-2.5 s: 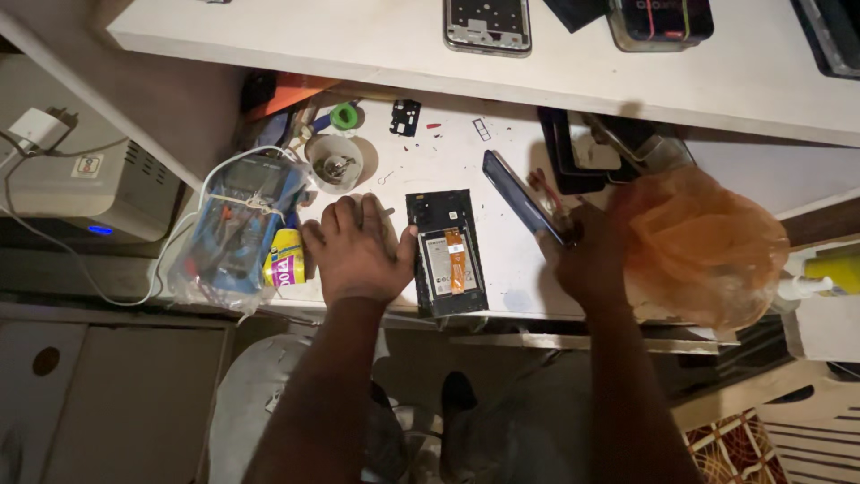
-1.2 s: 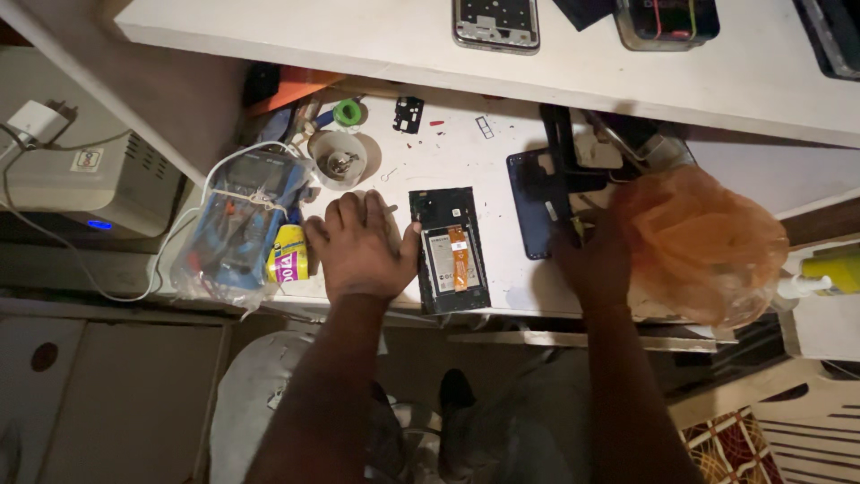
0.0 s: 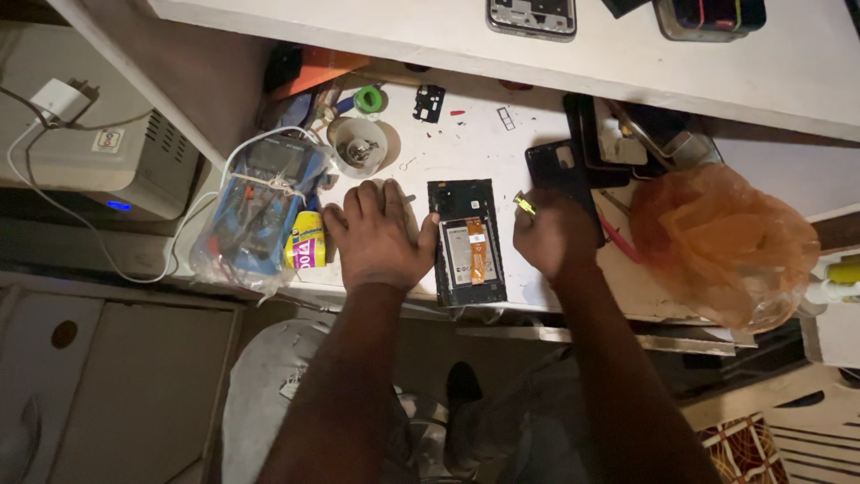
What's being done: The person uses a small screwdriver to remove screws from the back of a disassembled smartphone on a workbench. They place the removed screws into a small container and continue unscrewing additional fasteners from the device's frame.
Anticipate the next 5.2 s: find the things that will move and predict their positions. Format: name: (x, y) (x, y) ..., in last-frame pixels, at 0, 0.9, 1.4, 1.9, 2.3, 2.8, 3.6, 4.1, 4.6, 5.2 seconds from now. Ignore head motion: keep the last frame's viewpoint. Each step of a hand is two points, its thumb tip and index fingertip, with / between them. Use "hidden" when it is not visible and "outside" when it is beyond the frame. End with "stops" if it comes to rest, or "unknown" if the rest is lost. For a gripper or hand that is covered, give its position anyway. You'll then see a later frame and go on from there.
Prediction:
small yellow-green screwdriver: (525, 204) (402, 164) (328, 162) (311, 165) (315, 154) (323, 137) (320, 143) (328, 139) (316, 117) hidden
left hand: (430, 219)/(383, 182) (371, 206)/(324, 169) (300, 201)/(257, 166) (276, 203)/(237, 172) (271, 202)/(233, 169) (289, 196)/(246, 160) (297, 192)/(255, 157) (300, 189)/(258, 154) (314, 181)/(268, 144) (349, 194)/(284, 144)
right hand: (523, 211)/(526, 208) (386, 171)/(388, 166) (316, 175)/(317, 171) (296, 180)/(299, 177) (315, 132)/(313, 136) (319, 131)/(337, 99) (317, 139)/(325, 109) (323, 134)/(333, 109) (298, 121)/(308, 98) (315, 112)/(320, 89)

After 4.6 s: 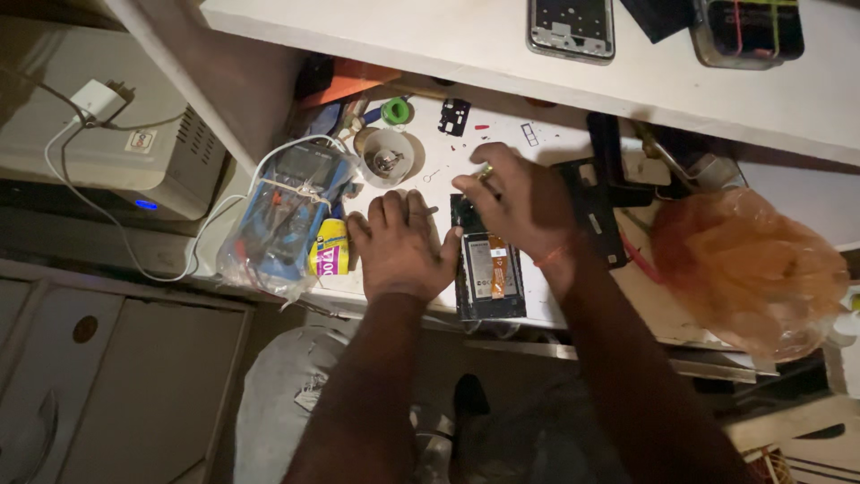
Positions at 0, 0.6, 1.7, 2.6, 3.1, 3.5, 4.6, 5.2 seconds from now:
opened smartphone with exposed battery: (488, 258) (488, 258) (488, 258) (488, 258) (488, 258) (488, 258) (488, 258) (521, 277)
small yellow-green screwdriver: (481, 175) hidden hidden hidden hidden (631, 265) (685, 253) (685, 253)
left hand: (455, 232)/(406, 191) (503, 253)/(438, 198) (554, 266)/(489, 206) (518, 295)/(451, 240) (480, 278)/(413, 222) (491, 273)/(425, 217) (501, 260)/(442, 207) (497, 263)/(450, 208)
right hand: (463, 178)/(473, 155) (499, 177)/(506, 154) (578, 202)/(564, 166) (532, 240)/(542, 207) (497, 214)/(510, 184) (609, 250)/(624, 242) (615, 281)/(601, 268) (592, 293)/(594, 297)

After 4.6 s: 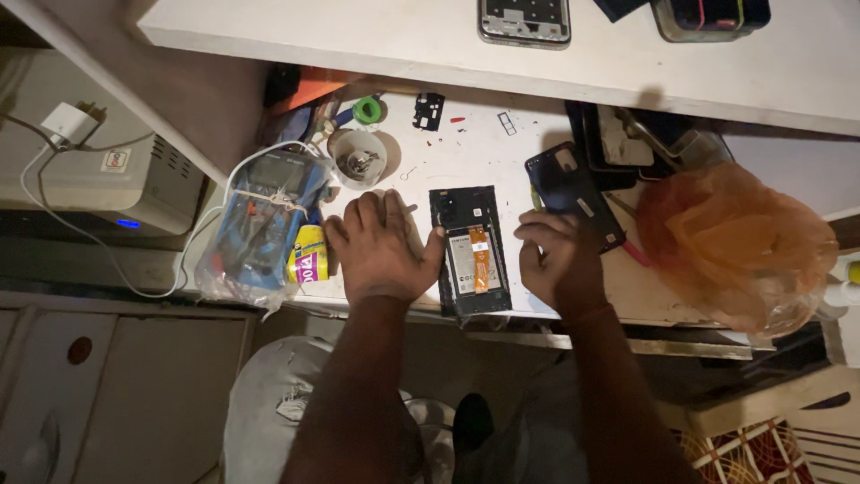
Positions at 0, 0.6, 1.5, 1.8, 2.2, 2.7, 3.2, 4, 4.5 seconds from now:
opened smartphone with exposed battery: (470, 251) (470, 251) (480, 209) (498, 173) (531, 159) (480, 239) (460, 251) stops
dark blue phone back cover: (575, 196) (575, 196) (575, 196) (575, 196) (575, 196) (575, 196) (571, 199) (590, 214) (623, 177)
left hand: (435, 234)/(384, 193) (432, 237)/(389, 194) (418, 233)/(384, 199) (409, 238)/(380, 199) (401, 241)/(377, 201) (394, 241)/(376, 194) (419, 234)/(387, 206) (439, 234)/(406, 204) (435, 236)/(403, 208)
right hand: (534, 244)/(521, 234) (511, 255)/(515, 259) (482, 215)/(501, 192) (502, 202)/(509, 183) (528, 185)/(535, 171) (482, 244)/(504, 212) (595, 212)/(630, 204) (596, 244)/(599, 237) (625, 219)/(631, 226)

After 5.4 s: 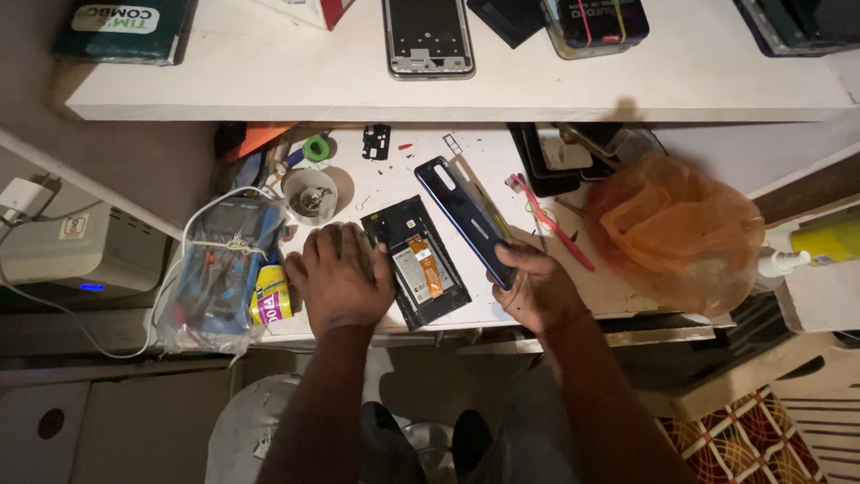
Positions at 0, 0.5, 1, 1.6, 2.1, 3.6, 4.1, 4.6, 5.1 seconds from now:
dark blue phone back cover: (465, 222) (450, 217) (458, 218) (459, 232) (464, 223) (483, 241) stops
small yellow-green screwdriver: (494, 215) (494, 215) (494, 215) (494, 215) (494, 215) (543, 203) (547, 229) stops
pink toothbrush: (551, 223) (551, 223) (551, 223) (551, 223) (551, 223) (551, 223) (551, 223) (564, 208) (572, 201)
right hand: (499, 245)/(488, 249) (490, 246)/(490, 231) (493, 242)/(500, 229) (478, 256)/(476, 234) (495, 246)/(492, 231) (563, 224)/(567, 228) (561, 250)/(575, 249) (553, 223)/(566, 225) (569, 218)/(582, 227)

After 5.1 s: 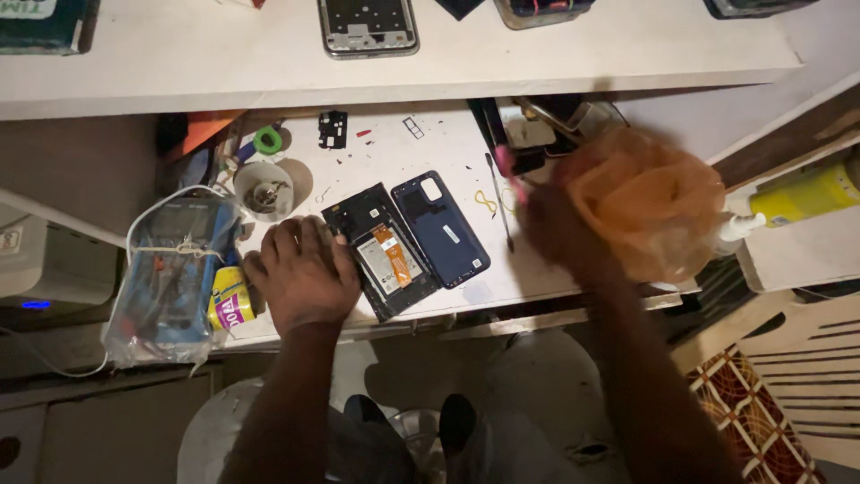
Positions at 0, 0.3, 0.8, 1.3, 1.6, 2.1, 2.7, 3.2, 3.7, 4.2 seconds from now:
pink toothbrush: (515, 186) (489, 197) (479, 228) stops
right hand: (526, 200)/(539, 207) (497, 214)/(514, 216) (527, 198)/(537, 198) (549, 185)/(556, 186) (539, 182)/(545, 181) (543, 176)/(545, 173) (441, 303)/(443, 295) (415, 308)/(413, 302) (424, 315)/(415, 304) (507, 244)/(514, 238)

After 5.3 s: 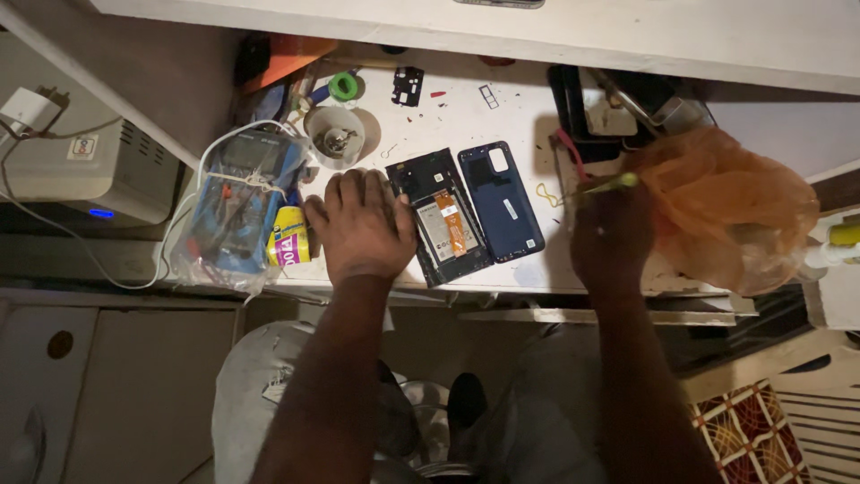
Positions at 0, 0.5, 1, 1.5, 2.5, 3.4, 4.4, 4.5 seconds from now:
small yellow-green screwdriver: (607, 184) (508, 231) (497, 240) (497, 242) (482, 253) (486, 257) stops
right hand: (580, 195)/(598, 189) (497, 241)/(539, 187) (492, 243)/(525, 196) (489, 247)/(515, 202) (474, 260)/(479, 228) (479, 258)/(483, 232) (495, 260)/(483, 223) (492, 259)/(486, 228)

